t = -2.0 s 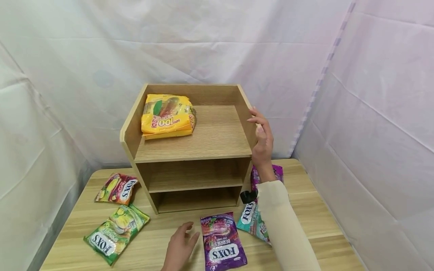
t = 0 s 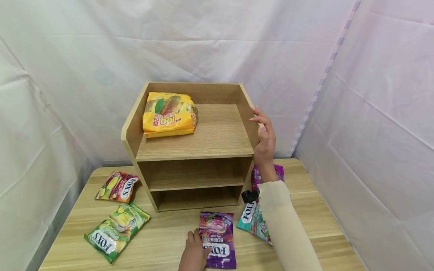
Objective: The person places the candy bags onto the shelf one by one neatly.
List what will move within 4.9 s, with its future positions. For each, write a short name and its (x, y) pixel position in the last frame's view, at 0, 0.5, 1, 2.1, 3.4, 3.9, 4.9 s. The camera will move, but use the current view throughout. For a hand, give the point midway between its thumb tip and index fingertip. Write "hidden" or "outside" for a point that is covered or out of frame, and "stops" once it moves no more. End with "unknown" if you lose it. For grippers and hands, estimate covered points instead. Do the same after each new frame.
purple Fox's Berries candy bag: (217, 239) (215, 239) (215, 238) (215, 238) (215, 239) (214, 239) (209, 230)
left hand: (204, 241) (201, 244) (201, 238) (207, 237) (206, 237) (206, 234) (199, 225)

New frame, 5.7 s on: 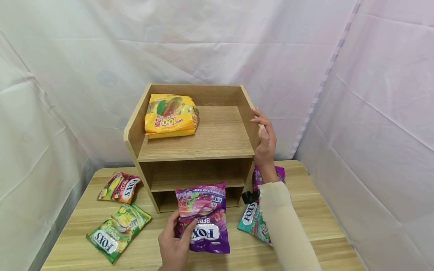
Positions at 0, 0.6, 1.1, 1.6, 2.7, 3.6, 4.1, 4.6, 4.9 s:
purple Fox's Berries candy bag: (203, 218) (207, 201) (211, 185) (210, 173) (218, 158) (225, 151) (225, 150) (225, 147) (224, 142)
left hand: (190, 217) (194, 200) (198, 185) (198, 173) (202, 149) (212, 150) (226, 170) (225, 169) (227, 162)

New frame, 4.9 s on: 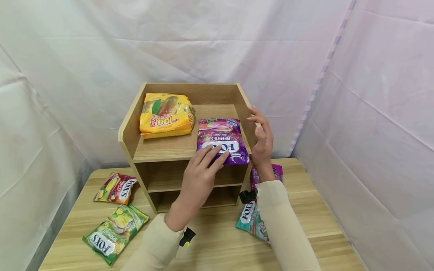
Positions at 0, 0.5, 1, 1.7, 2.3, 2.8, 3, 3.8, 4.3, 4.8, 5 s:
purple Fox's Berries candy bag: (221, 140) (219, 134) (218, 133) (218, 127) (217, 124) stops
left hand: (224, 160) (220, 154) (219, 151) (226, 148) (226, 149) (224, 150) (224, 149) (224, 149) (222, 154) (218, 165) (215, 170)

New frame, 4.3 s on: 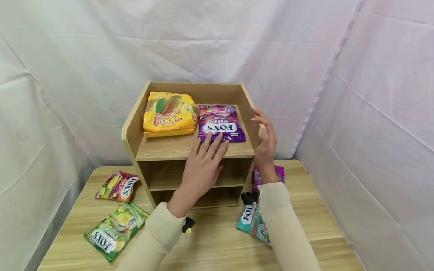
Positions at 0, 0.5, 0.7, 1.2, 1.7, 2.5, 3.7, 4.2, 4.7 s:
green Fox's candy bag: (117, 230) (117, 230) (117, 230) (117, 230) (117, 230) (118, 229) (120, 231) (124, 234) (130, 234)
left hand: (225, 154) (220, 165) (217, 171) (197, 186) (164, 206) (132, 219) (136, 230) (144, 237) (151, 236)

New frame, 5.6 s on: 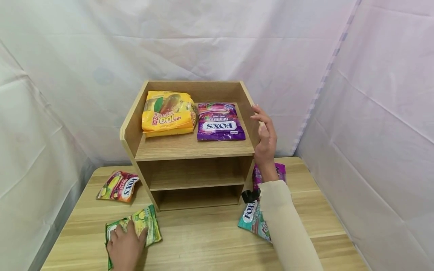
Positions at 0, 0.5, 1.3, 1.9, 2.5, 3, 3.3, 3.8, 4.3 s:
green Fox's candy bag: (133, 233) (136, 234) (146, 237) (156, 245) (158, 245) (162, 245) (168, 245) (172, 246) (179, 246)
left hand: (135, 229) (140, 232) (151, 239) (159, 245) (163, 245) (168, 249) (173, 249) (179, 248) (186, 246)

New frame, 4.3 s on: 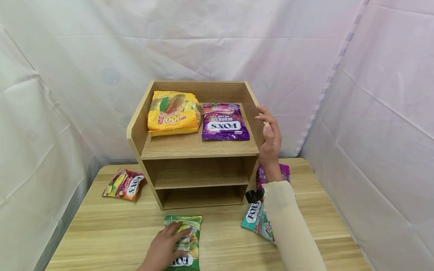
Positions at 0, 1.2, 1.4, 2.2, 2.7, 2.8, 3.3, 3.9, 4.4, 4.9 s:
green Fox's candy bag: (182, 244) (188, 245) (188, 245) (189, 243) (189, 242) (189, 242) (192, 239) (190, 232) (185, 221) (180, 207)
left hand: (190, 244) (179, 241) (177, 242) (178, 240) (177, 239) (177, 238) (180, 236) (178, 229) (172, 219) (166, 205)

